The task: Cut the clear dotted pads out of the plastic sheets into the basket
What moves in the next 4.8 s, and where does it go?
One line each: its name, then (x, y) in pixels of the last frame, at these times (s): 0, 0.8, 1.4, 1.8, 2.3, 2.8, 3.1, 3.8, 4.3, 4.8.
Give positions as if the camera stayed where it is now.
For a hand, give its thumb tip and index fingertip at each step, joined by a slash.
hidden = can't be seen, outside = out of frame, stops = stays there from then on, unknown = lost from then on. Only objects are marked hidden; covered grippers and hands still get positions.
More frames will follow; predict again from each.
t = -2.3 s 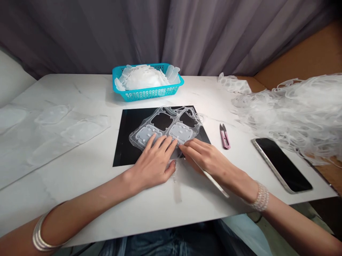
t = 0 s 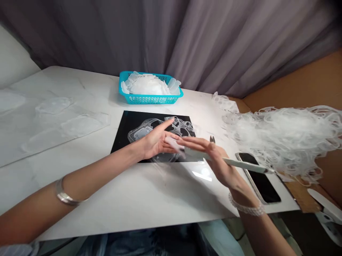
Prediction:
white craft knife: (242, 165) (196, 143) (211, 144) (206, 150) (207, 140) (229, 150) (234, 152) (263, 138) (310, 136) (187, 141)
clear dotted pad: (174, 144) (174, 148) (168, 146) (169, 143) (181, 143) (178, 141) (181, 142) (213, 121) hidden hidden
left hand: (178, 122)/(182, 140) (180, 141)/(175, 137) (181, 140)/(178, 131) (177, 141)/(179, 128) (195, 144)/(192, 127) (189, 131)/(185, 120) (192, 130)/(183, 119) (178, 129)/(175, 120) (166, 137)/(168, 128) (163, 154)/(166, 143)
right hand: (211, 140)/(188, 138) (186, 139)/(192, 141) (185, 135)/(197, 138) (184, 138)/(195, 140) (196, 131)/(201, 134) (193, 132)/(214, 141) (198, 131)/(219, 143) (238, 116)/(252, 125) (304, 117)/(307, 125) (177, 129)/(181, 132)

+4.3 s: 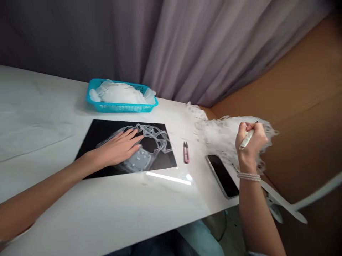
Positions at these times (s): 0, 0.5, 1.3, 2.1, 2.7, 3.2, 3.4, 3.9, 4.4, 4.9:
white craft knife: (247, 138) (159, 148) (154, 177) (151, 183) (178, 137) (175, 157) (172, 174) (159, 163) (173, 152) (171, 158)
clear plastic sheet with cut-out holes: (136, 146) (130, 148) (129, 144) (132, 143) (134, 142) (134, 141) (134, 141) (134, 141) (138, 142) (129, 141)
clear dotted pad: (138, 160) (138, 160) (138, 160) (132, 151) (151, 135) (134, 152) (124, 162) (122, 161) (122, 159) (124, 162)
left hand: (138, 146)/(142, 137) (133, 164)/(138, 153) (131, 181)/(129, 161) (129, 181)/(130, 170) (124, 183)/(129, 166) (118, 141)/(135, 155) (130, 153)/(137, 158) (132, 163)/(133, 166) (131, 157)/(136, 155) (124, 155)/(136, 149)
right hand: (243, 124)/(245, 130) (149, 138)/(154, 141) (134, 166)/(128, 166) (133, 167)/(127, 164) (164, 135)/(159, 133) unknown

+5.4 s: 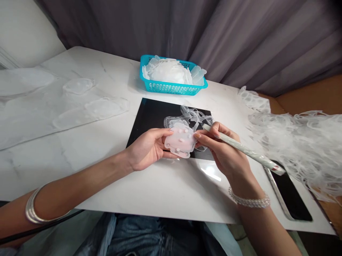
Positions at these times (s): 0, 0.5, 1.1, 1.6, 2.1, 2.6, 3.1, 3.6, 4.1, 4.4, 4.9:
white craft knife: (243, 149) (250, 153) (233, 148) (230, 83) (222, 124) (216, 159) (224, 179) (199, 143) (193, 149) (200, 155) (195, 159)
clear plastic sheet with cut-out holes: (190, 122) (190, 122) (190, 122) (190, 122) (184, 130) (182, 128) (184, 128) (182, 124) stops
clear dotted pad: (180, 140) (188, 132) (174, 143) (202, 66) hidden hidden hidden hidden hidden hidden hidden
left hand: (173, 132)/(187, 132) (167, 126)/(180, 130) (160, 118)/(181, 128) (174, 136)/(179, 119) (172, 150)/(177, 136) (172, 137)/(172, 121) (174, 145)/(170, 130) (172, 151)/(169, 134) (169, 151)/(169, 135) (166, 152)/(169, 139) (167, 153)/(168, 145)
right hand: (196, 134)/(216, 139) (202, 131)/(223, 140) (196, 132)/(211, 139) (210, 67)/(221, 75) unknown

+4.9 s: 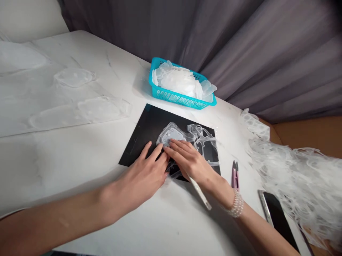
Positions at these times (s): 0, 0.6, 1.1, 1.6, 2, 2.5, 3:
white craft knife: (198, 189) (335, 163) (257, 188) (230, 145) (222, 134) (233, 134) (237, 84)
clear plastic sheet with cut-out holes: (187, 144) (184, 154) (187, 169) stops
clear dotted pad: (173, 137) (272, 129) (168, 146) (167, 144) (168, 145) (160, 150) (212, 87)
left hand: (165, 173)/(167, 162) (169, 164)/(174, 153) (152, 118)/(183, 132) (149, 117)/(176, 128) (150, 119)/(177, 130) (146, 119)/(173, 128) (151, 121)/(163, 121)
right hand: (174, 157)/(161, 149) (300, 136)/(307, 126) (234, 148)/(188, 152) (204, 133)/(191, 134) (185, 136)/(182, 143) (197, 132)/(187, 136) (217, 88)/(214, 93)

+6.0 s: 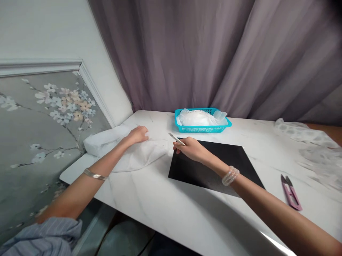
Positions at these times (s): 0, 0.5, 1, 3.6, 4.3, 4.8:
white craft knife: (177, 140) (163, 127) (167, 78) (236, 149) (164, 155) (168, 152)
long clear sheet of dotted pads: (142, 151) (125, 132) (146, 157) (177, 157) (177, 155) (177, 158)
left hand: (153, 137)/(150, 134) (125, 103)/(123, 103) (114, 92)/(117, 80) (133, 177)/(133, 178) (169, 152)/(164, 157) (149, 152)/(150, 151)
right hand: (174, 142)/(175, 152) (153, 135)/(152, 130) (155, 86)/(166, 104) (235, 152)/(236, 156) (175, 156)/(172, 152) (181, 157)/(179, 158)

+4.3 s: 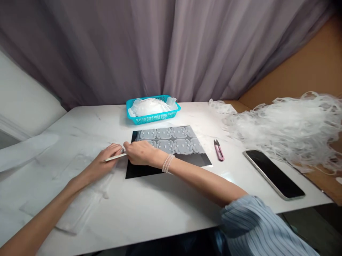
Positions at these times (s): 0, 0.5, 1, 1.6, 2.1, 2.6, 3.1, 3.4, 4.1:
white craft knife: (116, 156) (116, 153) (167, 143) (233, 130) (200, 136) (188, 141) (189, 152) (192, 149) (190, 148)
long clear sheet of dotted pads: (134, 151) (134, 154) (153, 169) (161, 169) (157, 170) (157, 174) stops
left hand: (122, 151)/(116, 159) (93, 160)/(95, 157) (160, 147)/(163, 143) (169, 152)/(175, 142) (172, 154)/(174, 144) stops
right hand: (130, 153)/(127, 150) (134, 153)/(133, 155) unknown

